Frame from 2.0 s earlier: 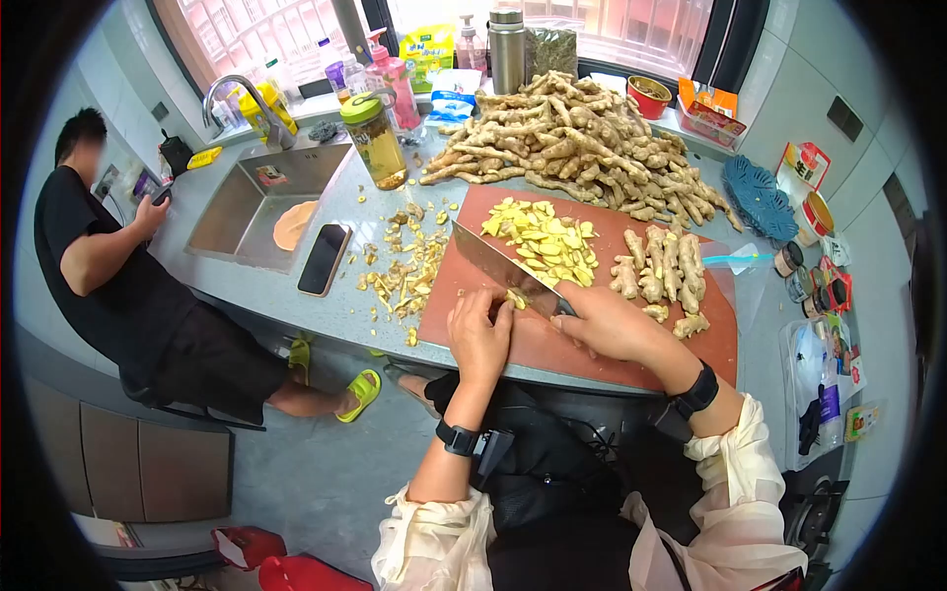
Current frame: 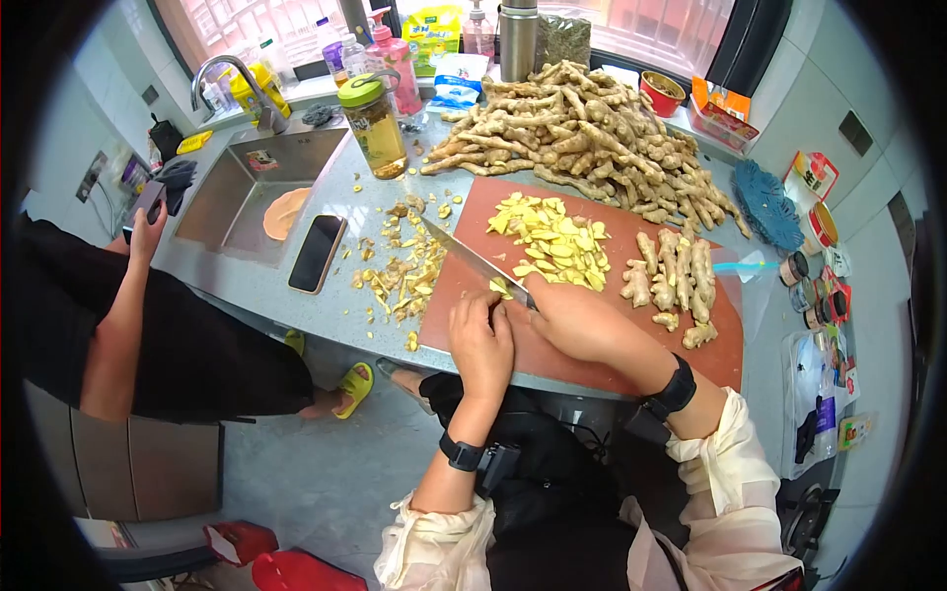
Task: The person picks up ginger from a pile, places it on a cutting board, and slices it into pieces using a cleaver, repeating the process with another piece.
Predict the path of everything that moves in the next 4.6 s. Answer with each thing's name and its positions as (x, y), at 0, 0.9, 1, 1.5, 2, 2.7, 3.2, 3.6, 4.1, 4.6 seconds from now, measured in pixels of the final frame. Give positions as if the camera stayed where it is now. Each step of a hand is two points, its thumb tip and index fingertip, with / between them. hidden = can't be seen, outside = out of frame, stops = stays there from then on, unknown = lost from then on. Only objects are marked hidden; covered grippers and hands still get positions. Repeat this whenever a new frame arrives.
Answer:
steel cleaver with black handle: (482, 266) (489, 267) (485, 267) (506, 243) (516, 306) (568, 322) (680, 237) (760, 294) (751, 296) (744, 295)
knobby ginger piece: (636, 282) (636, 282) (636, 282) (636, 282) (636, 282) (636, 282) (636, 282) (636, 282) (630, 278) (509, 292)
right hand: (527, 314)/(539, 298) (542, 319)/(551, 297) (538, 319)/(549, 298) (537, 301)/(536, 291) (576, 346)/(581, 338) (632, 346)/(619, 332) (705, 310)/(694, 290) (745, 344)/(743, 334) (733, 346)/(734, 335) (727, 345)/(733, 328)

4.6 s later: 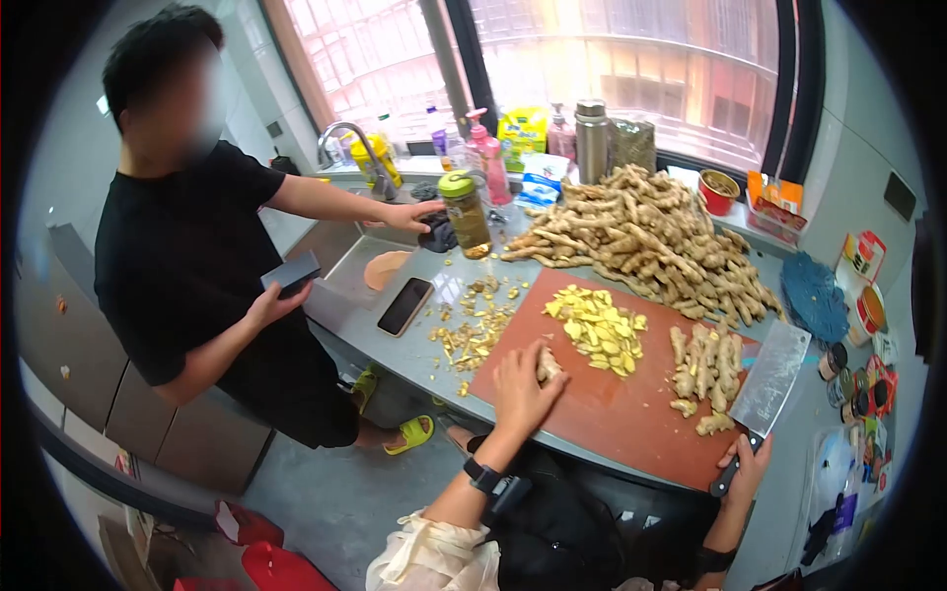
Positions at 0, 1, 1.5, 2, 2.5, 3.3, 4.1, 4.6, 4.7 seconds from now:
steel cleaver with black handle: (767, 387) (770, 389) (772, 386) (772, 384) (768, 384) (608, 341) (576, 354) (566, 344) (567, 342)
right hand: (743, 435)/(754, 420) (736, 440)/(742, 434) (742, 438)/(747, 438) (750, 434)/(750, 430) (748, 432)/(753, 422) (639, 404)/(640, 388) (607, 404)/(619, 384) (597, 395)/(609, 378) (599, 392)/(610, 378)

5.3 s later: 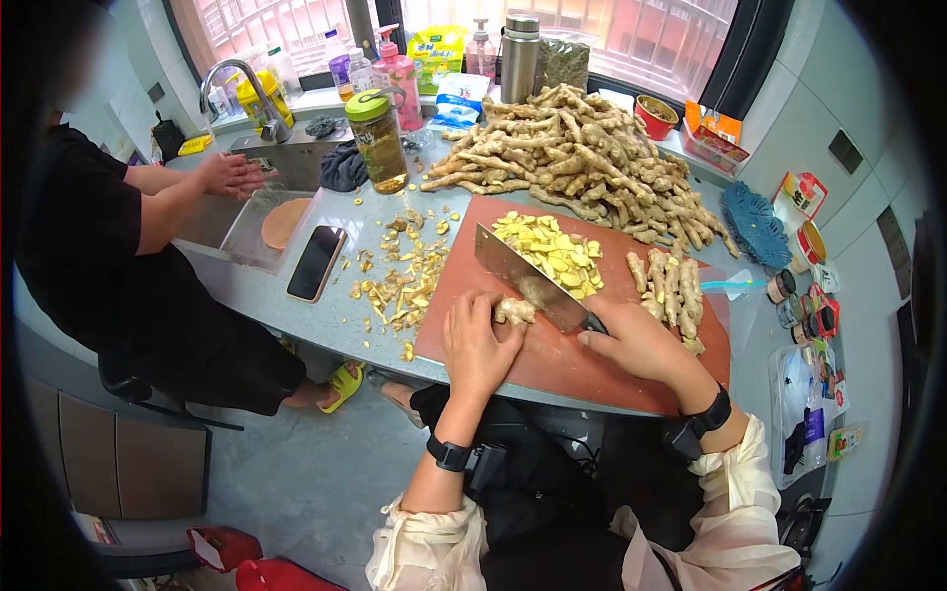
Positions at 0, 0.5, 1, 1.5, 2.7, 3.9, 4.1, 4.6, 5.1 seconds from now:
steel cleaver with black handle: (536, 284) (527, 283) (526, 283) (534, 283) (533, 282) (514, 274) (524, 277) (514, 271) (531, 284)
left hand: (518, 325)/(498, 298) (520, 327)/(510, 311) stops
right hand: (583, 339)/(588, 315) (575, 341)/(586, 319) (577, 339)/(584, 314) (587, 344)/(586, 314) (581, 339)/(590, 319) (559, 329)/(569, 309) (571, 334)/(582, 313) (561, 326)/(572, 308) (574, 337)/(586, 318)

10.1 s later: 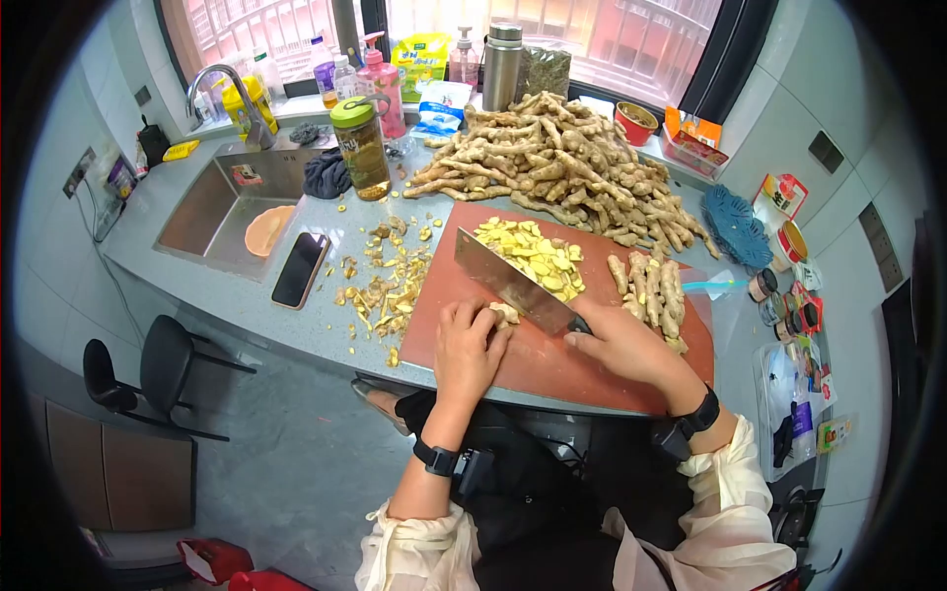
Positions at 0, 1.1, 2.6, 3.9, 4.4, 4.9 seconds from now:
steel cleaver with black handle: (518, 285) (485, 277) (514, 294) (485, 276) (514, 284) (510, 292)
right hand: (567, 339)/(575, 316) (536, 326)/(547, 308) (562, 341)/(572, 323) (530, 328)/(541, 309) (562, 337)/(571, 314) (563, 341)/(573, 321)

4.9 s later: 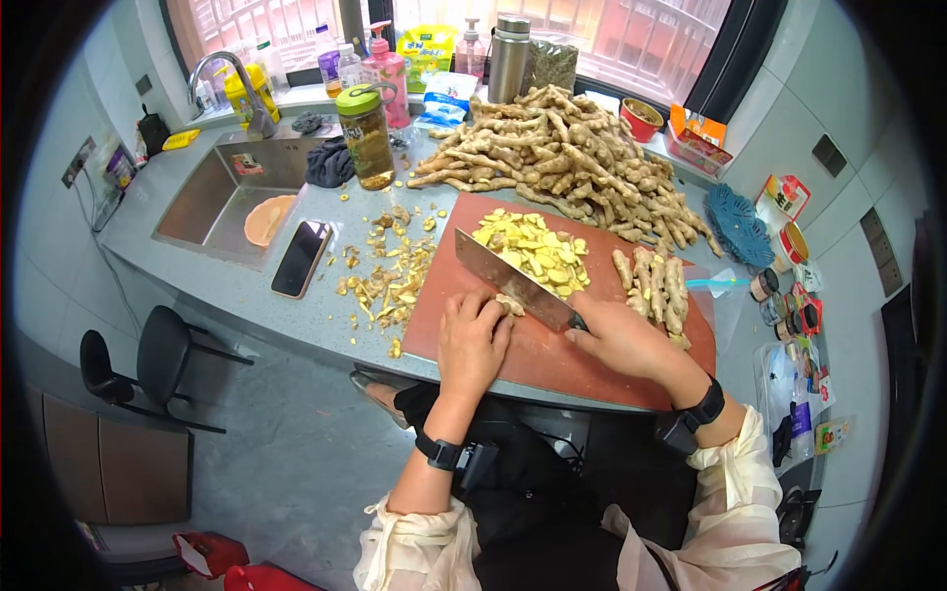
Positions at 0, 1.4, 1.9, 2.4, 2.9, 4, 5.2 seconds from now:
steel cleaver with black handle: (516, 284) (513, 282) (506, 281) (489, 267) (482, 270) (521, 240) (505, 274)
right hand: (569, 334)/(579, 314) (564, 333)/(576, 312) (562, 331)/(573, 314) (540, 319)/(550, 300) (534, 317)/(545, 301) (560, 300)/(568, 285) (554, 325)/(563, 307)

